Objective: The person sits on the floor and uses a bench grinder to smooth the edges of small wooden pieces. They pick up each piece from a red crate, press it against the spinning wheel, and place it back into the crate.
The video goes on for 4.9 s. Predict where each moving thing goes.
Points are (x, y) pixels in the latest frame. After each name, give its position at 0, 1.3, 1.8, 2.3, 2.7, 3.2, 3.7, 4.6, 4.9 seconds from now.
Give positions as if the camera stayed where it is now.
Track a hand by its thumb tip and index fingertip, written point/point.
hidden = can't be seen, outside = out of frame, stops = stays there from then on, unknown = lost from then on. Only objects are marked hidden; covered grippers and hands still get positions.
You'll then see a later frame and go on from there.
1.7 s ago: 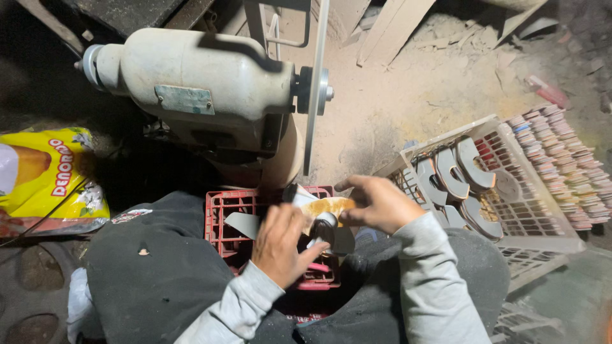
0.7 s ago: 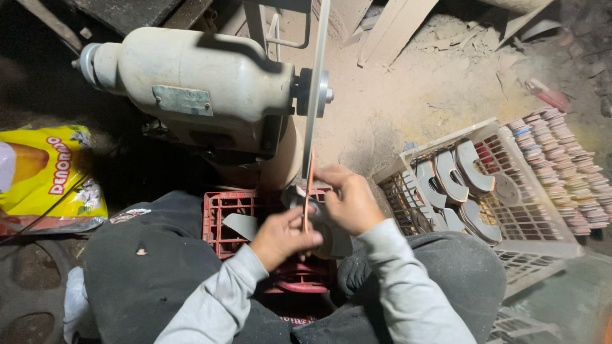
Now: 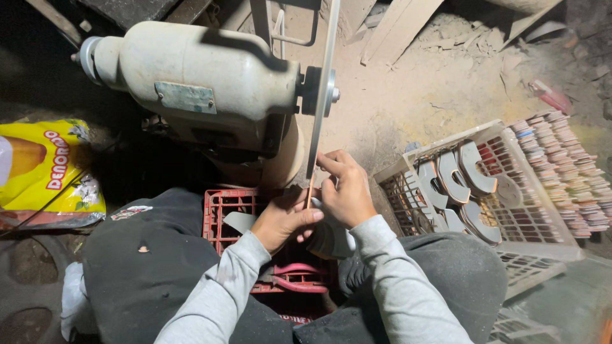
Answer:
orange curved flat piece: (312, 183) (327, 210) (321, 174) (312, 193) (315, 167) (315, 205) (313, 177) (311, 178) (311, 192)
left hand: (318, 217)/(323, 199) (330, 262)/(333, 230) (325, 219)/(323, 202) (314, 241)/(317, 217) (315, 212)/(317, 195) (306, 246)/(304, 220) (314, 206)/(317, 191) (313, 201)/(315, 192) (314, 236)/(316, 223)
right hand: (332, 180)/(316, 155) (344, 206)/(335, 186) (335, 168)/(325, 162) (338, 200)/(318, 180) (332, 174)/(320, 152) (336, 214)/(317, 200) (329, 167)/(317, 139) (326, 171)/(316, 139) (326, 201)/(312, 168)

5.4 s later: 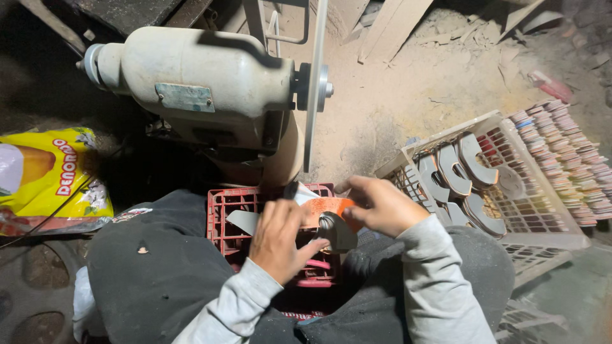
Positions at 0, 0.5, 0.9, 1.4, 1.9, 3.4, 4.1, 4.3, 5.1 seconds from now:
orange curved flat piece: (330, 207) (312, 161) (310, 178) (307, 180) (309, 178) (312, 198) (319, 177) (323, 203) (312, 206)
gray curved flat piece: (244, 221) (244, 221) (244, 221) (244, 221) (244, 221) (244, 221) (244, 221) (244, 221) (276, 229)
left hand: (323, 244)/(303, 216) (317, 196)/(315, 185) (317, 216)/(319, 204) (314, 204)/(320, 188) (318, 218)/(317, 197) (299, 233)/(283, 204) (317, 221)/(311, 191) (300, 228)/(297, 192) (247, 241)/(262, 222)
right hand: (347, 211)/(340, 193) (331, 164)/(316, 141) (333, 180)/(315, 162) (327, 169)/(312, 150) (331, 179)/(315, 166) (355, 204)/(334, 203) (347, 172)/(326, 166) (352, 185)/(335, 184) (340, 213)/(338, 203)

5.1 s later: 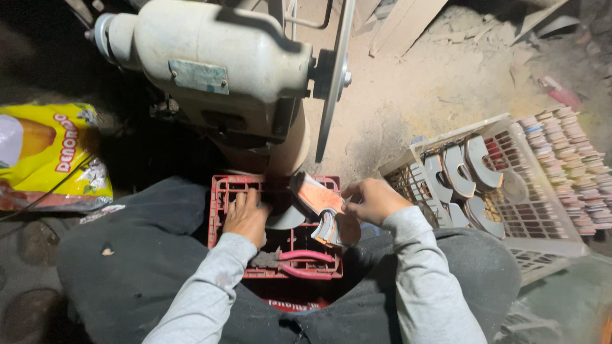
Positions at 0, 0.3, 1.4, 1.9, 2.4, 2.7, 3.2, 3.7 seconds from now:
gray curved flat piece: (283, 220) (275, 224) (332, 154) (326, 163) (327, 151) (323, 174) (328, 148) (322, 174)
left hand: (253, 230)/(268, 212) (260, 239)/(264, 219) (329, 198)/(330, 188) (326, 212)/(329, 199) (323, 195)/(327, 187) (319, 220)/(326, 207) (325, 191)/(328, 184) (320, 222)/(324, 209)
right hand: (350, 207)/(348, 197) (352, 190)/(356, 184) (346, 148)/(339, 135) (346, 166)/(330, 145) (340, 155)/(330, 128) (336, 179)/(326, 153) (343, 156)/(331, 127) (337, 184)/(321, 158)

